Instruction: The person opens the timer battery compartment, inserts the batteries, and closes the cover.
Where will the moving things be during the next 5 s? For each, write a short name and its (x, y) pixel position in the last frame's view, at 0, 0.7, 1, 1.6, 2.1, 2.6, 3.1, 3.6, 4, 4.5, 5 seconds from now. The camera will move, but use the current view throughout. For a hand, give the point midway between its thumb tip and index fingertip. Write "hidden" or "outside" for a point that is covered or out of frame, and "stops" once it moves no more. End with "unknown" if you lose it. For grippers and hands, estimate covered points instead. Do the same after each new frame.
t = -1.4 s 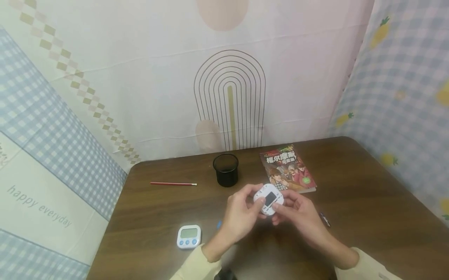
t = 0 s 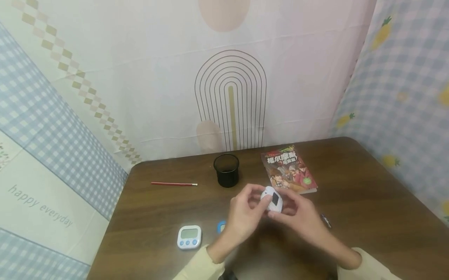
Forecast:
white digital timer: (272, 200) (273, 199) (273, 200) (273, 202) (272, 207) (272, 214) (273, 220) (273, 224) stops
left hand: (270, 194) (276, 200) (275, 200) (274, 202) (272, 207) (271, 214) (271, 220) (271, 224) (271, 226) (271, 227) (266, 215)
right hand: (272, 200) (278, 196) (279, 195) (280, 195) (279, 202) (278, 210) (278, 220) (278, 225) (278, 226) (278, 228) (277, 222)

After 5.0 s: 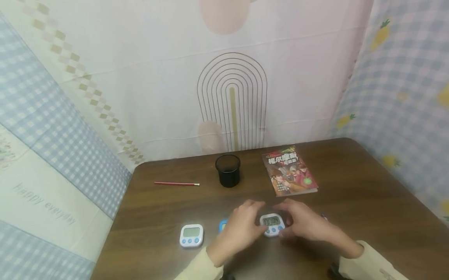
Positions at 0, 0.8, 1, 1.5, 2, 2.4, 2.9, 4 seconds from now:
blue digital timer: (224, 227) (234, 230) (234, 231) (233, 227) (236, 219) (240, 214) (241, 205) (245, 206)
left hand: (267, 214) (244, 227) (243, 230) (241, 222) (244, 215) (248, 212) (248, 203) (244, 200)
right hand: (277, 221) (268, 217) (267, 217) (263, 216) (258, 213) (254, 210) (250, 207) (253, 204)

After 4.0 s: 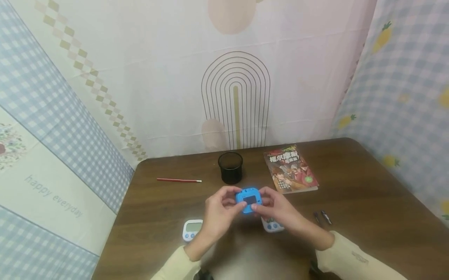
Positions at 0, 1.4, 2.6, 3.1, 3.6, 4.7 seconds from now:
blue digital timer: (248, 201) (246, 204) (246, 205) (244, 205) (241, 203) (238, 196)
blue battery cover: (250, 211) (248, 214) (247, 215) (246, 217) (246, 215) (239, 230)
left hand: (246, 196) (244, 198) (243, 198) (242, 198) (238, 196) (236, 190)
right hand: (254, 200) (247, 206) (246, 206) (247, 208) (249, 204) (243, 229)

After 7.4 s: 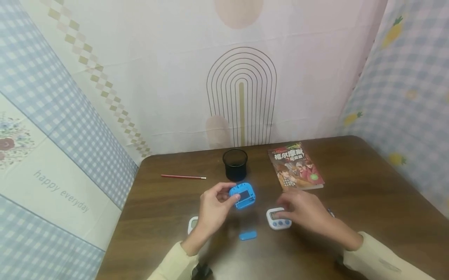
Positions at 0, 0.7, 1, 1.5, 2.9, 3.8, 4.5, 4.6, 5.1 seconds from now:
small dark battery: hidden hidden hidden hidden (320, 215) (319, 215) (316, 211) (314, 211) (306, 207)
right hand: (278, 211) (294, 203) (303, 204) (313, 205) (320, 217) (317, 217) (315, 213) (314, 212) (305, 209)

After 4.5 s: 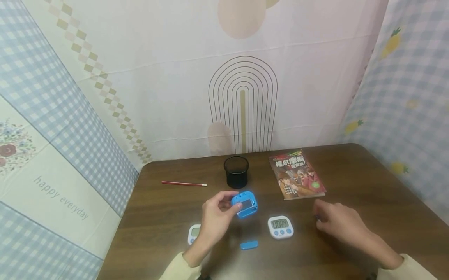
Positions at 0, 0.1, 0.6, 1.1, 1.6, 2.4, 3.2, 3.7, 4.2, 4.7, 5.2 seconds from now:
small dark battery: (318, 219) (316, 219) (308, 215) (299, 211) (289, 207) (270, 206) (258, 204) (249, 209) stops
right hand: (317, 221) (316, 220) (307, 216) (299, 211) (289, 208) (271, 204) (259, 203) (252, 212) (247, 215) (246, 217) (249, 206)

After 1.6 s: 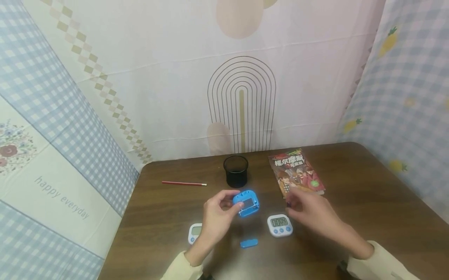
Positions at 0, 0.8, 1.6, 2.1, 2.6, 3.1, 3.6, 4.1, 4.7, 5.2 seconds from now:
small dark battery: (288, 205) (269, 205) (258, 203) (248, 207) (249, 208) stops
right hand: (288, 206) (269, 202) (258, 202) (251, 210) (246, 213) (246, 215) (248, 204) stops

